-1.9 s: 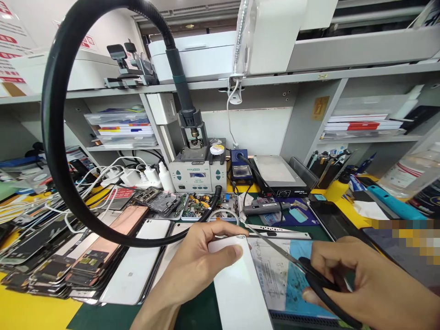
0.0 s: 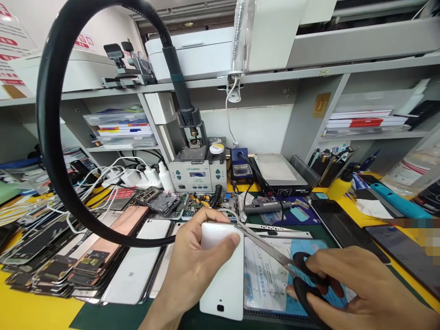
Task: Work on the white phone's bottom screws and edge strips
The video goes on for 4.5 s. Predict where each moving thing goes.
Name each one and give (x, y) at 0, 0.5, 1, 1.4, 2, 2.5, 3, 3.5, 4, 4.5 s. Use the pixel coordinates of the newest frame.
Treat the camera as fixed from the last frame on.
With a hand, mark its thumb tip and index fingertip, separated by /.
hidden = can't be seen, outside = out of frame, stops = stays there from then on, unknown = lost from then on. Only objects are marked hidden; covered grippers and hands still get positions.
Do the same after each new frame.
white smartphone: (223, 270) (221, 267) (219, 269) (218, 268) (219, 271) (238, 270) stops

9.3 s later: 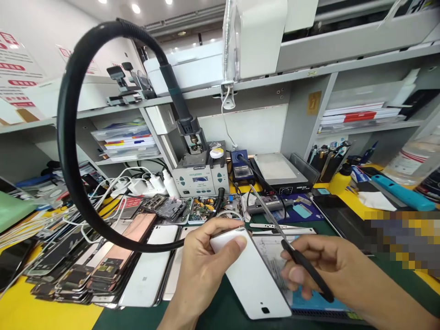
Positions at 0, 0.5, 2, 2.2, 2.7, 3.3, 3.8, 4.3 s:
white smartphone: (248, 273) (261, 266) (290, 231) (293, 244) (297, 263) (297, 266) (263, 240) (259, 254)
black-handled scissors: (286, 241) (281, 244) (323, 209) (317, 217) (308, 217) (311, 222) (328, 188) (319, 220)
left hand: (244, 236)/(242, 227) (240, 228)/(235, 225) (257, 193)/(255, 192) (261, 204)/(259, 216) (262, 240)/(259, 251) (280, 236)/(302, 264) (261, 248)/(277, 236) (277, 252)/(272, 247)
right hand: (282, 276)/(287, 272) (278, 279)/(277, 265) (323, 234)/(310, 217) (322, 240)/(307, 223) (314, 250)/(302, 230) (318, 254)/(304, 232) (313, 209)/(314, 199) (335, 232)/(320, 246)

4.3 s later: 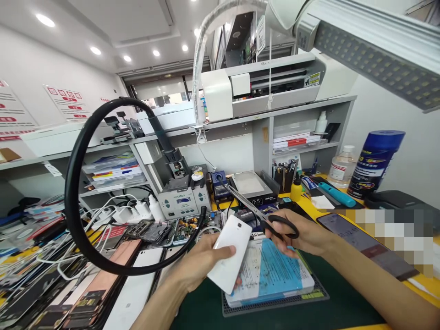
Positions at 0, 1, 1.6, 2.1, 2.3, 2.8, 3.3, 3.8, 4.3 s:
white smartphone: (230, 254) (245, 262) stops
black-handled scissors: (265, 218) (268, 237) (251, 242) (248, 236) (247, 234) (247, 231) (259, 228) (258, 243) (254, 248)
left hand: (239, 247)/(239, 247) (235, 229)/(237, 226) (218, 220)/(223, 224) (210, 216)/(221, 222) (221, 219)/(224, 227) (213, 215)/(215, 219) (205, 211)/(208, 216) (212, 218)/(218, 219) (217, 222)/(219, 226)
right hand: (271, 224)/(269, 238) (283, 247)/(275, 256) (260, 258)/(267, 251) (259, 247)/(259, 232) (258, 244)/(260, 231) (258, 240)/(260, 227) (277, 229)/(269, 255) (270, 238)/(269, 274) (265, 244)/(266, 279)

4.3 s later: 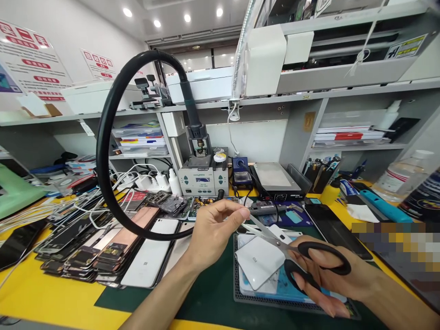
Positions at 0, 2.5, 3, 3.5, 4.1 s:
black-handled scissors: (285, 247) hidden hidden (302, 206) (311, 203)
left hand: (248, 211)/(249, 215) outside unknown

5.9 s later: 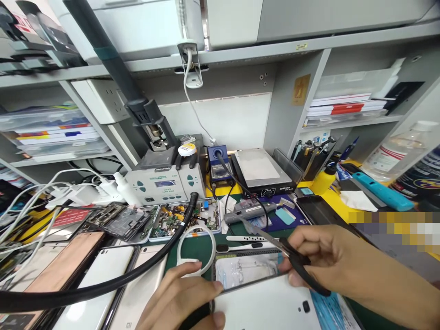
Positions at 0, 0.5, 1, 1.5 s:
white smartphone: (265, 310) (248, 283) (235, 240) (179, 246)
right hand: (285, 279)/(292, 269) (291, 280)/(288, 257) (275, 285)/(274, 258) (292, 269)/(308, 265)

